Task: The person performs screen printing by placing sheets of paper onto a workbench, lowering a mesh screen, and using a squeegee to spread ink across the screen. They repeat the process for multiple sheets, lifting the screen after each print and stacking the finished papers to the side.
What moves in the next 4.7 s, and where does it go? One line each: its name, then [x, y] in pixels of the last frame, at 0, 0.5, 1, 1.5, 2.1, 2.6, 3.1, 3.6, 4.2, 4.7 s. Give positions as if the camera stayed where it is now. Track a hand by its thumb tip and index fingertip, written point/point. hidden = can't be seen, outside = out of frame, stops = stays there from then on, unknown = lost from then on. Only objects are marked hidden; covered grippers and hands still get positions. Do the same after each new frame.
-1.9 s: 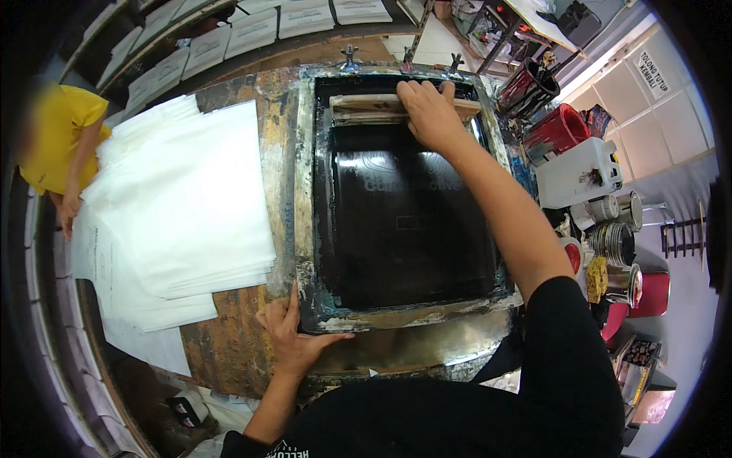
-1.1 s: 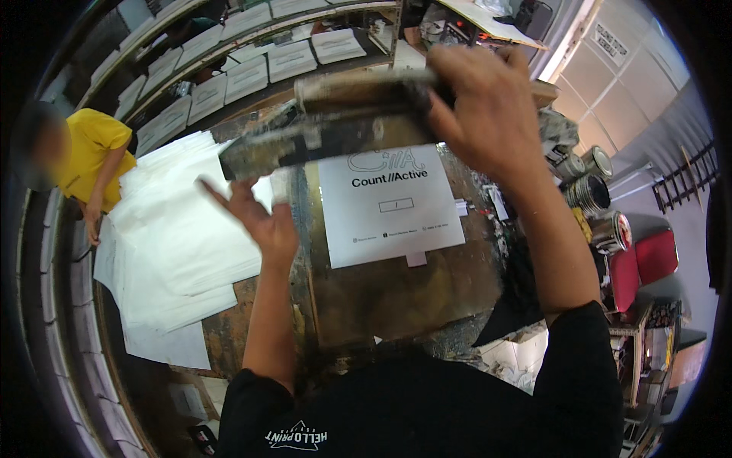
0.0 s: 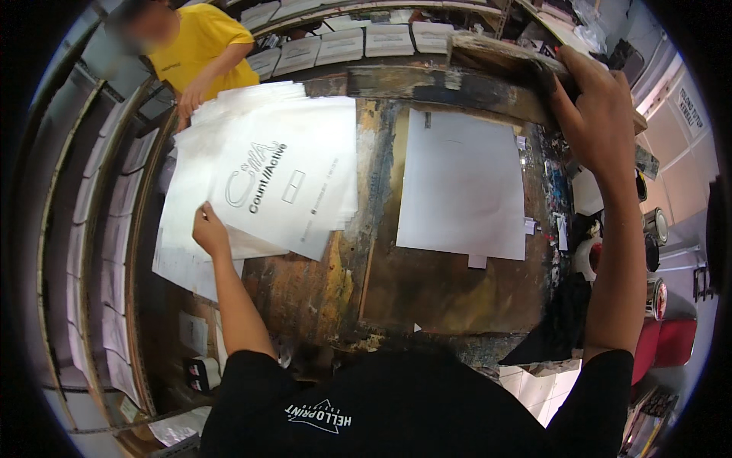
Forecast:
wooden squeegee: [543, 71] [547, 78] hidden hidden [538, 71] [544, 78] [488, 186] [475, 122] [473, 238] [503, 216]
hinged screen printing frame: [480, 94] [481, 99] [510, 78] [538, 89] [508, 97] [512, 103] [471, 183] [465, 190] [469, 191] [485, 168]
white sheet: [280, 177] [180, 109] [180, 109] [180, 109] [180, 109] [180, 109] [180, 109] [180, 109] [180, 109] hidden
white sheet: [301, 156] [307, 153] [465, 181] [469, 190] [466, 187] [469, 190] hidden hidden hidden [449, 249]
left hand: [205, 201]/[204, 207] [343, 189]/[334, 193] [457, 287]/[455, 224] [504, 302]/[504, 245] [505, 287]/[507, 236] [501, 275]/[502, 219] [405, 280]/[368, 230] [401, 298]/[364, 240] [398, 286]/[368, 236] [393, 228]/[351, 186]
right hand: [550, 81]/[562, 54] [544, 76]/[557, 49] [517, 25]/[548, 64] [530, 28]/[568, 81] [527, 68]/[543, 52] [526, 76]/[545, 61] [496, 202]/[494, 173] [478, 130]/[473, 111] [476, 240]/[472, 229] [483, 229]/[506, 204]

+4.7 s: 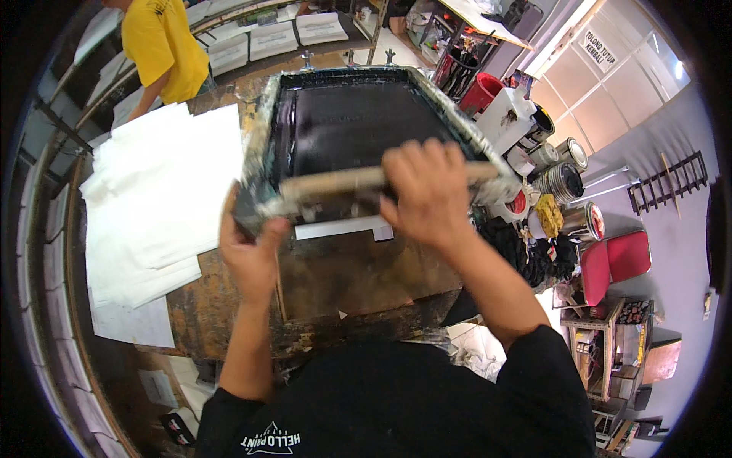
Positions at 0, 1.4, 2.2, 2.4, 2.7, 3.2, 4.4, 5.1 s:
wooden squeegee: [389, 180] [385, 44] hidden hidden hidden [378, 196] [381, 198] hidden
hinged screen printing frame: [360, 137] [325, 84] [366, 52] [360, 53] [354, 66] [360, 160] [362, 160] [326, 61]
white sheet: [341, 228] [139, 214] [289, 115] [289, 115] [289, 115] [289, 115] hidden hidden
white sheet: [177, 189] [177, 189] [360, 164] [361, 163] [363, 164] hidden hidden [358, 173]
left hand: [282, 222]/[236, 192] [173, 215]/[158, 206] [427, 266]/[416, 208] [428, 268]/[419, 208] [426, 258]/[416, 190] [317, 263]/[269, 225] [316, 266]/[263, 224] [304, 118]/[298, 111]
right hand: [371, 199]/[388, 166] [377, 43]/[407, 25] outside/[418, 41] outside/[418, 35] outside/[402, 35] [392, 209]/[380, 178] [388, 197]/[377, 176] outside/[397, 17]

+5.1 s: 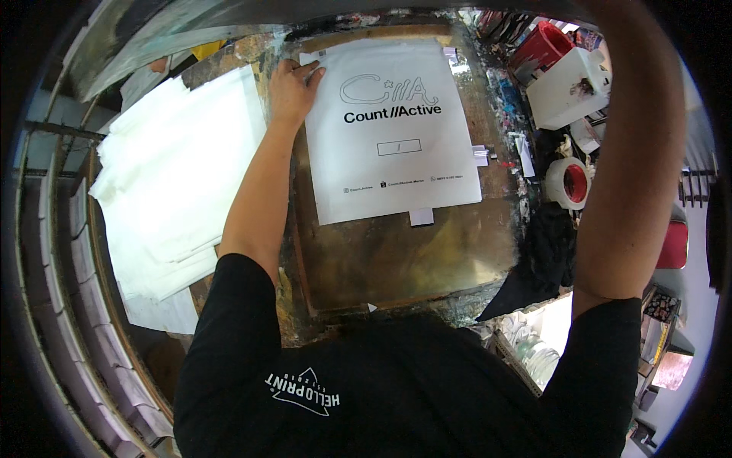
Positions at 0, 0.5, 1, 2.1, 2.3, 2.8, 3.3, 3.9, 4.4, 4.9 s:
wooden squeegee: hidden hidden outside hidden hidden [389, 66] [380, 49] [413, 201] [423, 145] hidden
hinged screen printing frame: [309, 11] outside [322, 36] outside outside [395, 125] [390, 131] [390, 129] [381, 112] outside
white sheet: [391, 132] [311, 142] [159, 194] hidden hidden hidden hidden hidden hidden hidden
white sheet: [200, 166] [200, 166] [200, 166] [391, 131] [398, 134] [398, 134] [398, 134] [398, 134] [398, 134] [391, 131]
left hand: [320, 71]/[312, 63] [205, 150]/[208, 156] [217, 205]/[194, 189] [470, 250]/[464, 180] [441, 186]/[397, 130] [341, 263]/[286, 214] [340, 272]/[288, 223] [336, 258]/[290, 217] [256, 238]/[205, 177] [321, 61]/[315, 57]

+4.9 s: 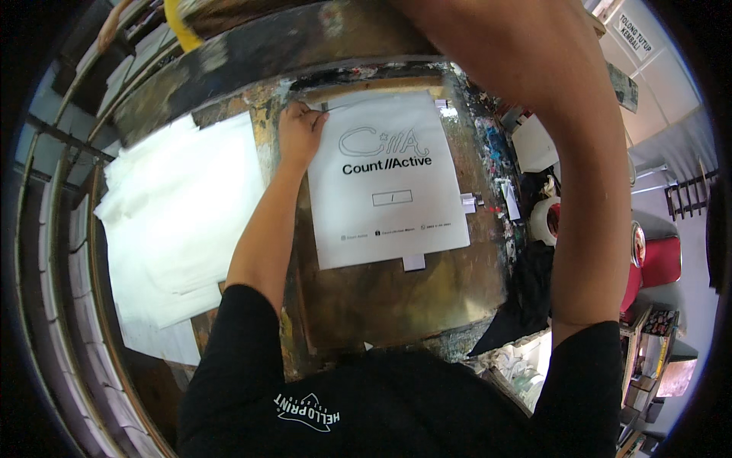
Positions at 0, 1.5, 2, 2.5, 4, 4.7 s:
wooden squeegee: hidden hidden hidden [404, 200] [422, 236] hidden
hinged screen printing frame: [332, 44] [363, 89] [381, 155] [387, 180] [390, 174] [348, 36]
white sheet: [387, 181] [228, 247] [228, 247] [228, 247] hidden hidden
white sheet: [194, 200] [385, 178] [386, 180] hidden hidden [388, 175]
left hand: [323, 112]/[318, 108] [444, 292]/[434, 220] [455, 298]/[454, 229] [323, 287]/[277, 235] [312, 282]/[258, 237] [311, 115]/[306, 114]
right hand: outside/[434, 4] [364, 8]/[460, 62] unknown

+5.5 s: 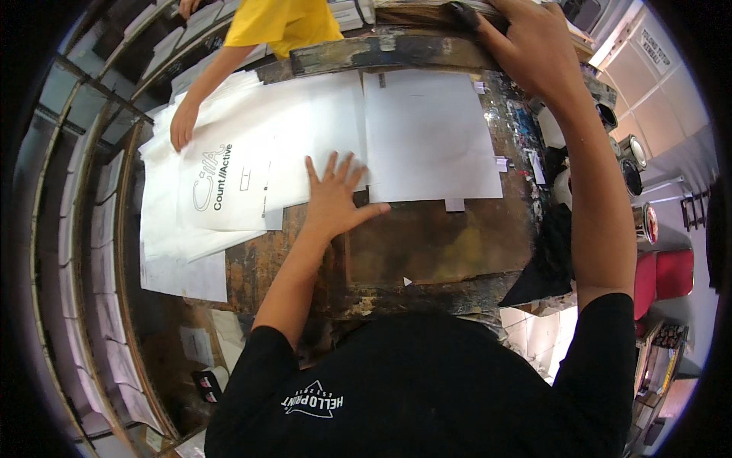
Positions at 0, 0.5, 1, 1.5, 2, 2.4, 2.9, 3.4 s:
wooden squeegee: [475, 16] [469, 66] [463, 107] [457, 138] [425, 60] [429, 85] [449, 189] [468, 92]
hinged screen printing frame: [429, 52] [460, 29] [445, 24] [436, 110] [430, 134] [427, 140] [433, 132] [433, 91]
white sheet: [311, 140] [433, 141] [435, 138] hidden hidden hidden hidden [434, 166]
left hand: [378, 208]/[356, 162] [484, 241]/[471, 176] [486, 248]/[482, 186] [385, 210]/[341, 160] [389, 253]/[339, 201] [387, 251]/[343, 202] [384, 240]/[343, 196] [335, 155]/[289, 128]
right hand: [458, 10]/[496, 32] outside/[501, 26] outside/[494, 12] [474, 145]/[462, 110] [432, 68]/[424, 51] [437, 96]/[428, 77] [456, 189]/[450, 179] [461, 115]/[482, 89]

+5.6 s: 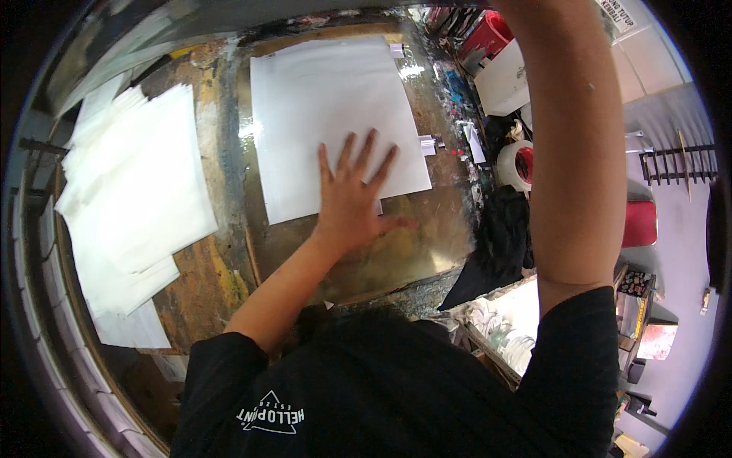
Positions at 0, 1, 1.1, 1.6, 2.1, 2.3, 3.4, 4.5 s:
wooden squeegee: hidden [344, 118] [339, 84] [348, 106] [350, 6] outside outside hidden
hinged screen printing frame: hidden [334, 126] [331, 125] [333, 121] [297, 70] outside [262, 20] hidden
white sheet: [337, 126] hidden hidden hidden [317, 169] [334, 123] [120, 160] hidden
white sheet: [149, 177] [149, 177] [149, 177] [149, 177] [149, 177] [149, 177] [157, 213] [336, 126]
left hand: [405, 216]/[380, 146] [303, 267]/[245, 223] [302, 269]/[244, 225] [299, 262]/[236, 217] [203, 139]/[166, 121] [264, 78]/[258, 71] [201, 228]/[165, 198] [423, 235]/[418, 166]

